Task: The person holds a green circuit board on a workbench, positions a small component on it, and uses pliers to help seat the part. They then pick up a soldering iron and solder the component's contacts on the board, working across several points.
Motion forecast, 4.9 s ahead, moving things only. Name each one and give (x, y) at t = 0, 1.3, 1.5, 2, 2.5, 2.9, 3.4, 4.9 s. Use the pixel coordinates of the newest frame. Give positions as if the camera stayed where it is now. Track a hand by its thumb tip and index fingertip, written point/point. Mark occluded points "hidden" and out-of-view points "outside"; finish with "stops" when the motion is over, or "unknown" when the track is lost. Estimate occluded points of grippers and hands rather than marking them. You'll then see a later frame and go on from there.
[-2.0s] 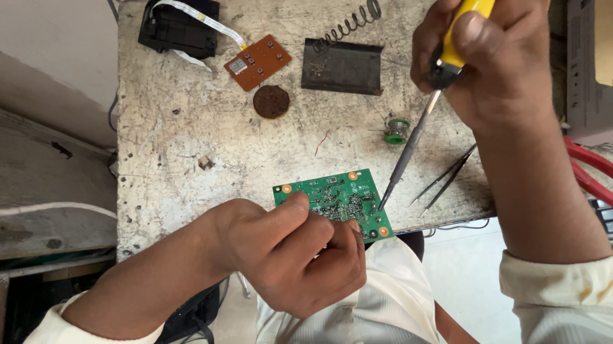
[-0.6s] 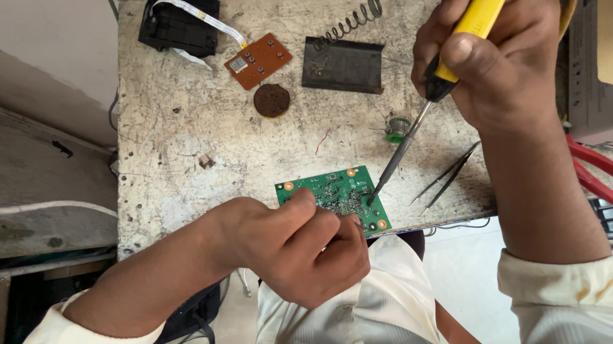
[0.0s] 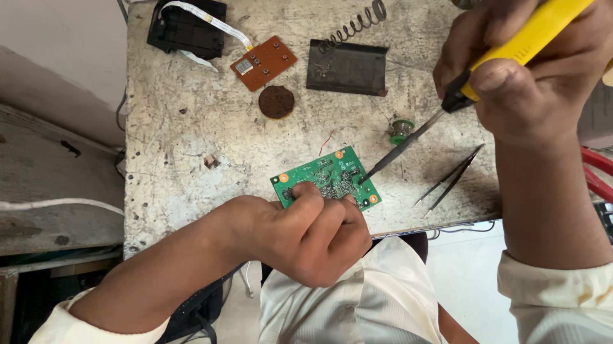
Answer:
green circuit board: (326, 189) (327, 195) (328, 198) (329, 200) (330, 201) (329, 199) (330, 197) (332, 187)
yellow-handled soldering iron: (457, 97) (452, 90) (446, 88) (428, 88) (426, 86) (445, 78) (439, 79) (480, 71)
left hand: (347, 200)/(323, 205) (346, 208)/(321, 211) (346, 212)/(323, 214) (346, 214)/(322, 217) (341, 215)/(325, 217) (343, 211)/(324, 213) (352, 210)/(330, 215) (334, 195)/(325, 211)
right hand: (497, 64)/(499, 44) (477, 49)/(481, 42) (465, 48)/(466, 37) (432, 43)/(433, 50) (426, 35)/(428, 47) (452, 23)/(444, 45) (440, 26)/(441, 38) (515, 7)/(505, 31)

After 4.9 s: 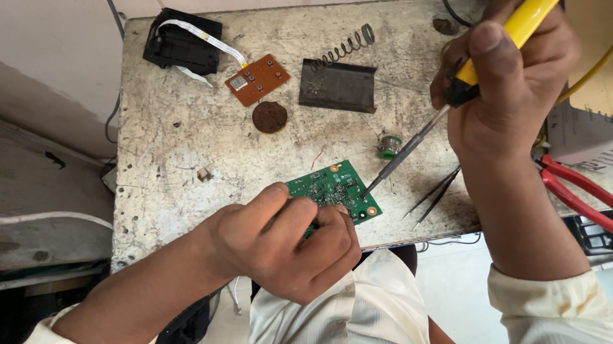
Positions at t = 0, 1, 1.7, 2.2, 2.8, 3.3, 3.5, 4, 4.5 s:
yellow-handled soldering iron: (461, 92) (462, 80) (480, 77) (486, 67) (483, 83) (468, 100) (470, 101) (511, 67) (558, 28)
left hand: (325, 209)/(316, 224) (350, 202)/(320, 203) (351, 200)/(326, 203) (361, 201)/(328, 202) (338, 212)/(321, 229) (337, 214)/(322, 234) (327, 212)/(318, 234) (329, 206)/(315, 231) (333, 204)/(318, 230)
right hand: (490, 35)/(483, 56) (492, 33)/(481, 55) (525, 30)/(500, 42) (524, 23)/(500, 34) (528, 23)/(499, 50) (511, 53)/(495, 63) (520, 53)/(497, 66) (587, 53)/(540, 52) (589, 66)/(546, 50)

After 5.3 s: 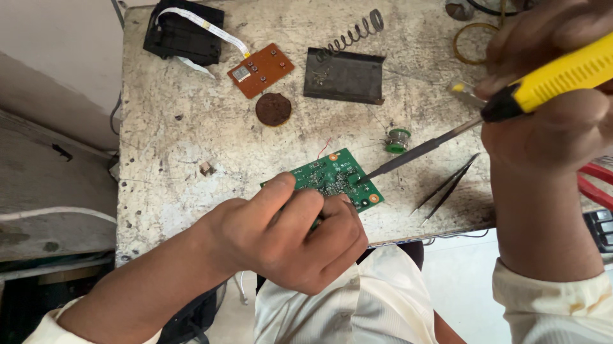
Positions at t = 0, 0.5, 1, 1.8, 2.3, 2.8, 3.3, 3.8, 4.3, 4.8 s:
yellow-handled soldering iron: (501, 107) (490, 115) (486, 123) (522, 129) (501, 138) (499, 142) (508, 146) (527, 136) (518, 142) (549, 129)
left hand: (333, 197)/(316, 216) (325, 186)/(312, 216) (334, 188)/(314, 216) (324, 192)/(311, 218) (328, 190)/(317, 214) (341, 197)/(322, 213) (346, 207)/(324, 214) (342, 213)/(318, 233) (344, 211)/(317, 224) (336, 216)/(317, 230)
right hand: (581, 108)/(559, 43) (559, 125)/(551, 45) (561, 115)/(535, 55) (602, 120)/(578, 75) (575, 109)/(562, 87) (566, 110)/(557, 90) (570, 131)/(562, 102) (601, 133)/(567, 98) (580, 137)/(563, 96) (596, 150)/(546, 120)

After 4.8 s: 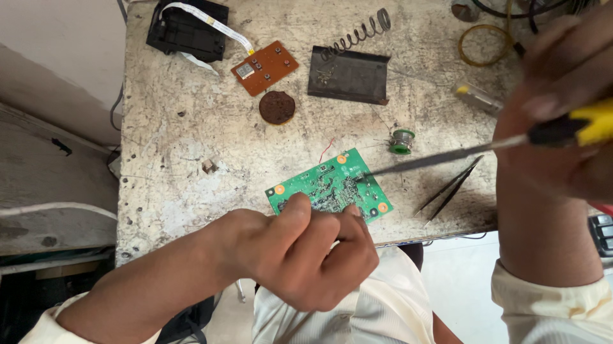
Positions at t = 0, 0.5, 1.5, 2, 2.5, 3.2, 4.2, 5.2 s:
green circuit board: (329, 198) (333, 224) (334, 222) (334, 220) (334, 218) (333, 216) (334, 221) (336, 220)
yellow-handled soldering iron: (554, 133) (590, 106) (542, 122) (482, 94) (485, 96) (471, 92) (460, 88) (449, 88)
left hand: (338, 216)/(319, 230) (334, 245)/(322, 239) (341, 241)/(325, 239) (360, 237)/(333, 236) (363, 237)/(330, 239) (365, 232)/(331, 239) (346, 234)/(322, 240) (349, 237)/(325, 240)
right hand: (601, 155)/(551, 123) outside/(569, 96) (612, 98)/(578, 57) (509, 52)/(495, 62) (506, 42)/(498, 57) (487, 40)/(485, 57) (473, 46)/(472, 52) (459, 45)/(461, 63)

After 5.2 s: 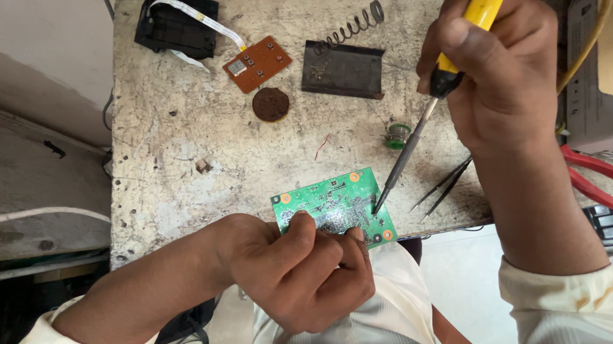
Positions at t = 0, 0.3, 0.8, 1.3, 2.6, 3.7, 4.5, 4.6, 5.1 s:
green circuit board: (333, 218) (333, 219) (333, 217) (333, 216) (329, 211) (327, 207) (325, 200) stops
yellow-handled soldering iron: (444, 81) (437, 82) (453, 88) (472, 99) (503, 109) (555, 122) (580, 159) (576, 148) (555, 117)
left hand: (346, 234)/(322, 238) (345, 230)/(324, 239) (353, 235)/(331, 241) (353, 235)/(329, 239) (344, 230)/(326, 234) (338, 217)/(327, 230) (329, 202)/(317, 231) (332, 201)/(320, 231) (335, 204)/(323, 234)
right hand: (454, 37)/(456, 55) (442, 37)/(440, 52) (465, 40)/(458, 49) (510, 60)/(489, 51) (591, 99)/(553, 57) (607, 133)/(579, 127) (612, 174)/(573, 161) outside/(573, 154) outside/(604, 84)

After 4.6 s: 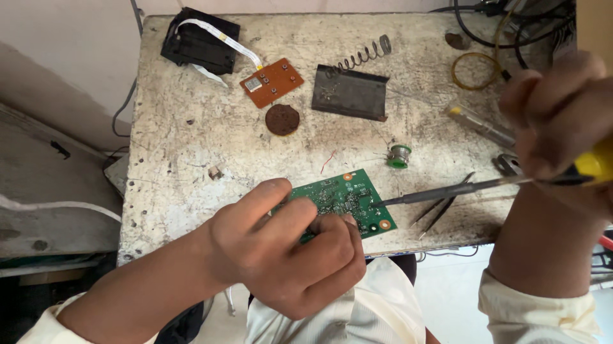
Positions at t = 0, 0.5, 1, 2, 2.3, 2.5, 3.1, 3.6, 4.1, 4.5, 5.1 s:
green circuit board: (332, 212) (333, 212) (331, 206) (330, 206) (328, 201) (325, 197) (325, 198) (325, 199) (330, 201) (331, 202) (334, 206)
yellow-handled soldering iron: (561, 175) (543, 147) (534, 135) (525, 136) (526, 146) (526, 145) (521, 144) (507, 140) (525, 139) stops
left hand: (338, 212)/(325, 240) (341, 215)/(328, 243) (337, 211)/(318, 242) (342, 206)/(325, 234) (334, 205)/(318, 229) (324, 205)/(320, 225) (325, 206)/(318, 227) (332, 202)/(320, 225) (337, 203)/(324, 230) (337, 204)/(328, 231) (344, 209)/(330, 237)
right hand: (599, 200)/(559, 181) (601, 133)/(585, 120) outside/(569, 98) (597, 127)/(560, 95) (589, 140)/(559, 115) (578, 140)/(558, 116) (582, 138)/(554, 115) (565, 137)/(580, 119) (596, 131)/(557, 103) (598, 128)/(555, 110) (605, 123)/(557, 104)

